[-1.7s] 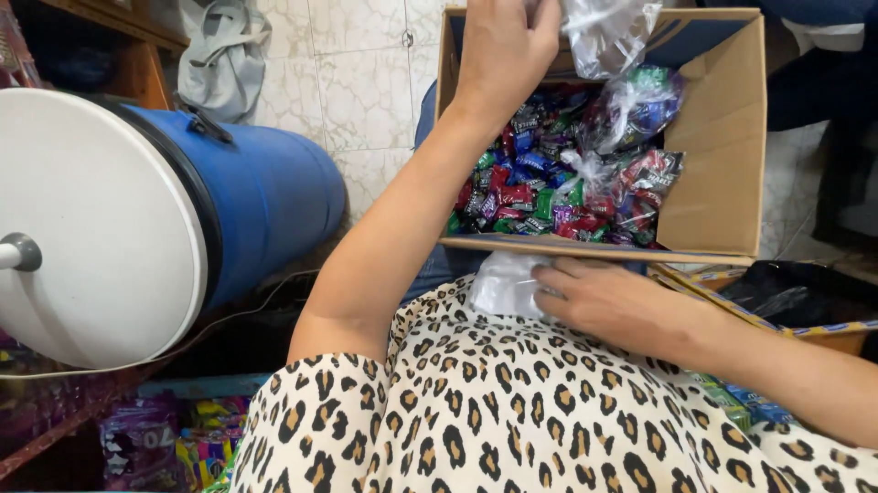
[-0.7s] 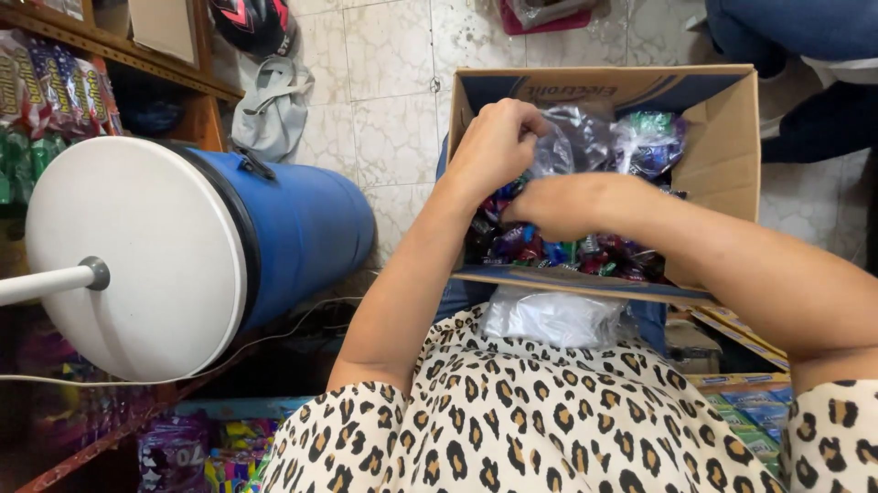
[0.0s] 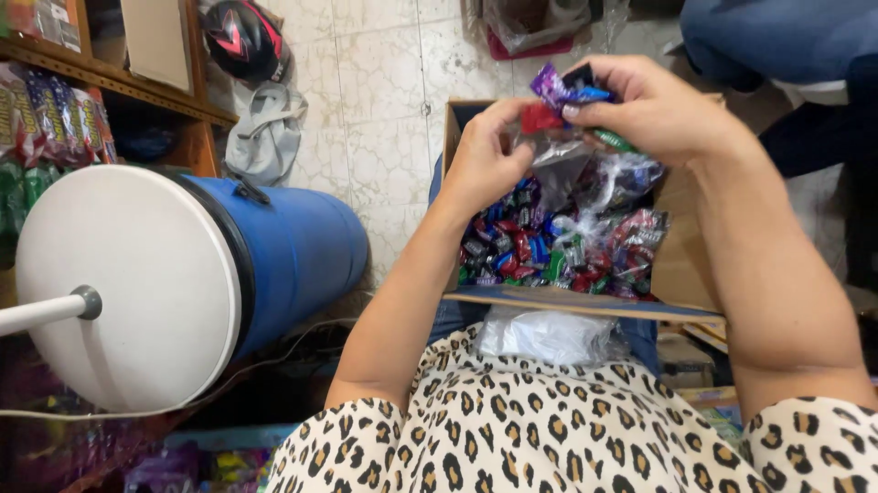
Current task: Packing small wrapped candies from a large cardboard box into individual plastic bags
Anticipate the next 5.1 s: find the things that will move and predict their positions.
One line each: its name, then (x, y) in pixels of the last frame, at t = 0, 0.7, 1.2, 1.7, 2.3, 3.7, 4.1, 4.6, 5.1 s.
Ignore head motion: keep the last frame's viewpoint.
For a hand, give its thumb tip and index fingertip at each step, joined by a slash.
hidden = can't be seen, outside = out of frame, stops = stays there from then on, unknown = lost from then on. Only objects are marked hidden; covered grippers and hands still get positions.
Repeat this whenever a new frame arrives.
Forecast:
clear plastic bag for candies: (560, 164) (540, 166) (544, 142) (539, 145) (543, 135) (517, 119) (522, 117) (525, 117) (520, 133)
handful of red, blue and black candies: hidden hidden hidden hidden hidden hidden hidden (509, 195) (579, 92)
left hand: (527, 148)/(548, 110) (534, 142)/(544, 114) (536, 150)/(541, 92) (542, 147)/(544, 89) (544, 150)/(546, 89) (512, 122)/(512, 66) (513, 114)/(515, 54) (513, 118)/(512, 58) (523, 130)/(526, 72)
right hand: (564, 119)/(557, 104) (570, 94)/(565, 84) (563, 119)/(564, 97) (549, 116)/(539, 105) (550, 118)/(562, 68) (523, 237)/(530, 216) (509, 247)/(498, 227) (497, 225)/(482, 208) (549, 114)/(556, 84)

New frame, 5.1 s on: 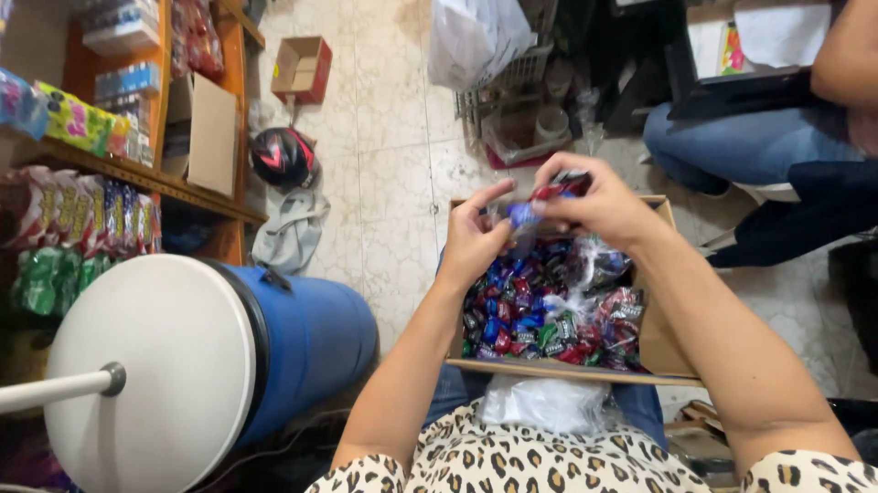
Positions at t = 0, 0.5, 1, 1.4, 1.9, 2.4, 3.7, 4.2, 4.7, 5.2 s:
handful of blue, purple and red candies: hidden hidden hidden hidden hidden hidden hidden hidden (530, 273) (538, 232)
left hand: (512, 223)/(511, 180) (515, 222)/(513, 171) (517, 223)/(516, 175) (517, 223)/(515, 174) (519, 225)/(513, 174) (518, 227)/(518, 181) (522, 228)/(519, 180) (499, 219)/(500, 179) stops
right hand: (530, 211)/(533, 189) (530, 208)/(532, 196) (531, 202)/(530, 184) (545, 197)/(537, 169) (534, 199)/(534, 178) (540, 216)/(526, 193) (519, 207)/(512, 155) (524, 343)/(500, 291) (522, 273)/(512, 271) (526, 229)/(517, 216)

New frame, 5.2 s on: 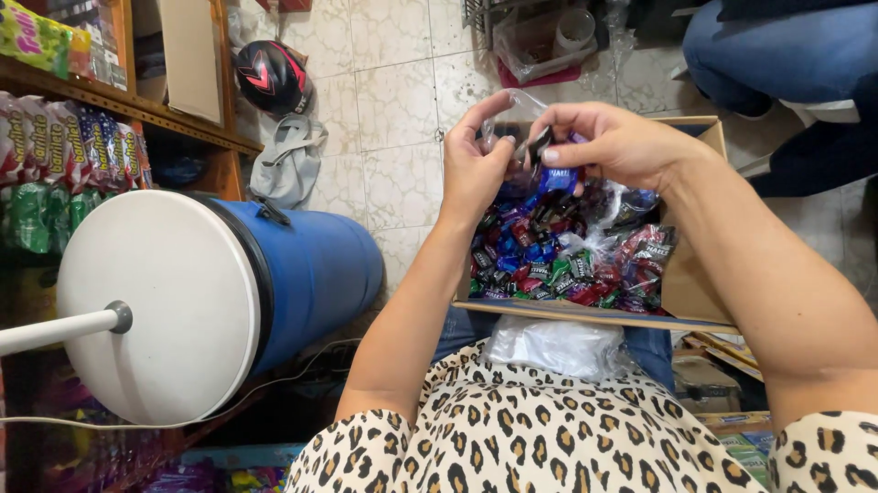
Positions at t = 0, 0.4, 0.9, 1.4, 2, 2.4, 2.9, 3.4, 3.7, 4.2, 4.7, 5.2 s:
clear plastic bag for candies: (517, 140) (536, 154) (535, 152) (532, 158) (548, 154) (531, 136) (529, 141) (527, 142) (541, 156) (530, 140) (537, 146) (534, 149)
handful of blue, purple and red candies: (557, 162) (573, 113) (581, 117) (579, 128) (583, 113) hidden hidden hidden hidden hidden hidden hidden
red and black wrapped candies: hidden hidden hidden hidden hidden hidden hidden (582, 130) (580, 92) hidden hidden hidden
left hand: (506, 143)/(510, 96) (531, 156)/(540, 100) (533, 153)/(534, 97) (532, 156)/(534, 96) (550, 166)/(548, 103) (524, 145)/(520, 92) (518, 144)/(515, 92) (520, 148)/(521, 97) (535, 159)/(542, 100) (524, 154)/(525, 97) (521, 149)/(523, 97) (529, 153)/(533, 96)
right hand: (543, 158)/(533, 142) (563, 108)/(566, 88) (552, 129)/(555, 106) (565, 131)/(550, 93) (562, 79)/(552, 58) (547, 219)/(538, 223) (537, 242)/(525, 235) (578, 147)/(570, 132) (566, 104)/(571, 86) (539, 193)/(538, 189) (535, 249)/(531, 249) (571, 114)/(569, 96)

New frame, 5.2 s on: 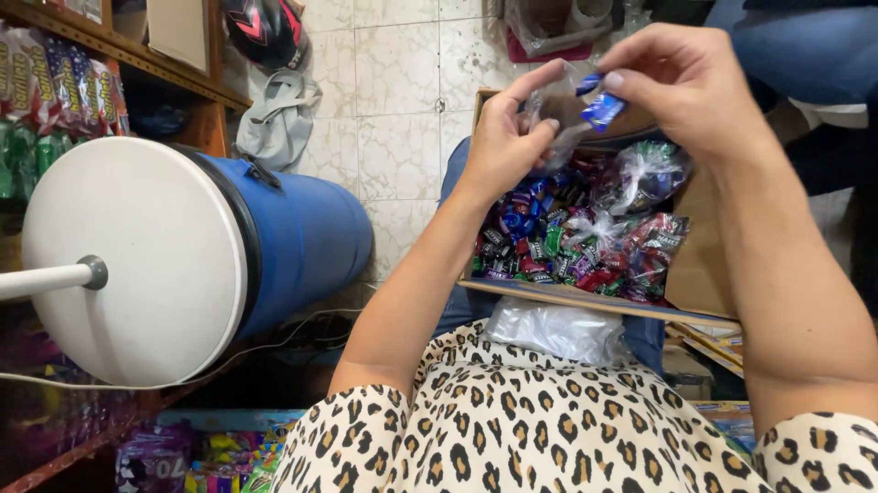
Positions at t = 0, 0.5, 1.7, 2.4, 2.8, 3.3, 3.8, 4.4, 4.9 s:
clear plastic bag for candies: (556, 120) (555, 104) (553, 126) (552, 120) (549, 118) (537, 134) (567, 132) (545, 44) (563, 27)
left hand: (549, 124)/(561, 62) (534, 124)/(548, 62) (548, 128)/(566, 71) (532, 120)/(549, 63) (526, 121)/(544, 66) (523, 121)/(546, 68) (573, 58)/(644, 121) (578, 65)/(597, 59) (566, 78)/(566, 79)
right hand: (604, 84)/(604, 63) (547, 192)/(538, 186) (574, 133)/(557, 67) (546, 248)/(531, 221) (558, 216)/(536, 217) (552, 140)/(542, 91) (563, 126)/(583, 137) (747, 12)/(694, 45) (622, 87)/(617, 85)

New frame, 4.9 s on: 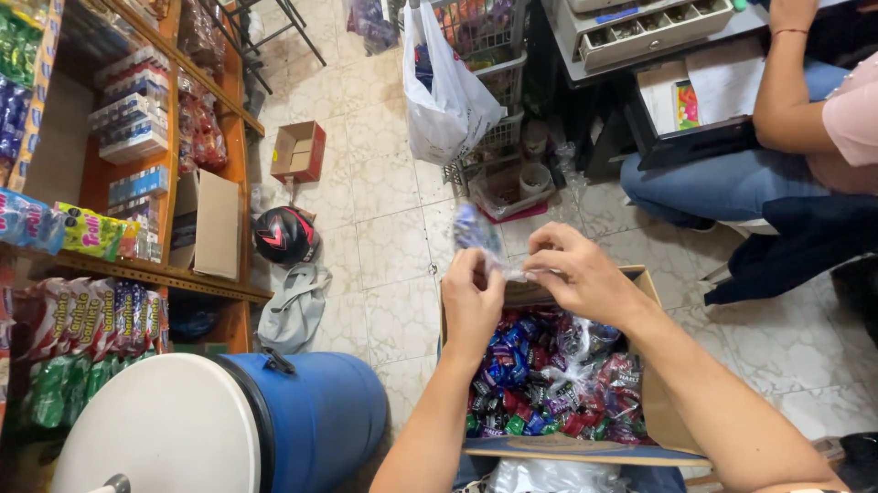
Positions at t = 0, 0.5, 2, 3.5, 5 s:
clear plastic bag for candies: (477, 240) (521, 295) (516, 307) (580, 333) (597, 333)
left hand: (492, 267)/(492, 269) (499, 267)/(508, 244) (517, 286)/(513, 292) (540, 328)/(536, 323) (514, 476)/(529, 472)
right hand: (528, 271)/(524, 271) (514, 258)/(507, 240) (518, 293)/(514, 277) (599, 352)/(589, 317) outside

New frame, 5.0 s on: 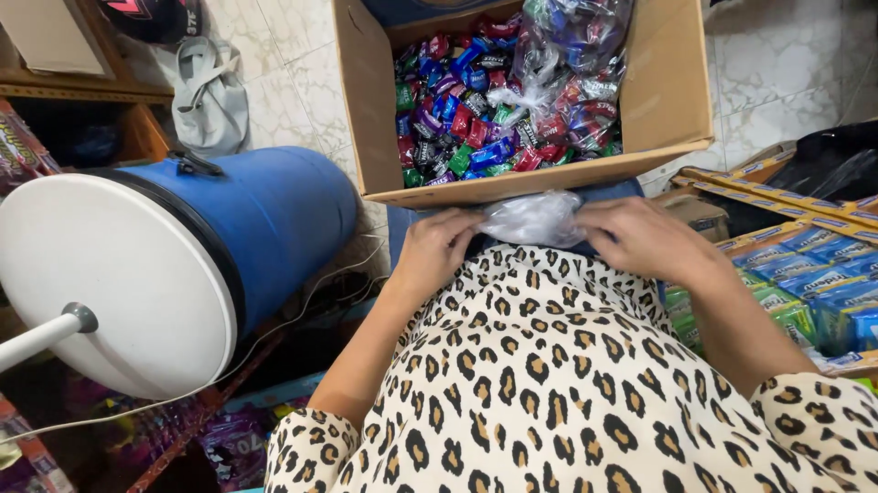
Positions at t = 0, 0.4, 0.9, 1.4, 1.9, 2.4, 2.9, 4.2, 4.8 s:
stack of clear plastic bags: (531, 219) (520, 223) (520, 225) (517, 227) (531, 230) (537, 229) (545, 233) (556, 225) (536, 231)
empty clear plastic bag: hidden hidden hidden hidden hidden hidden (561, 228) (586, 219) (725, 106)
left hand: (474, 229)/(490, 223) (475, 230)/(490, 225) (476, 230)/(489, 227) (495, 246)/(502, 221) (541, 253)/(535, 216) (536, 246)/(537, 213) (546, 241)/(542, 230) (546, 218)/(552, 214) (496, 199)/(486, 178)
right hand: (589, 237)/(576, 240) (547, 247)/(542, 228) (555, 234)/(547, 230) (544, 241)/(536, 240) (556, 233)/(553, 229) (556, 229)/(550, 218) (569, 236)/(582, 236) (610, 211)/(609, 212) (832, 118)/(851, 104)

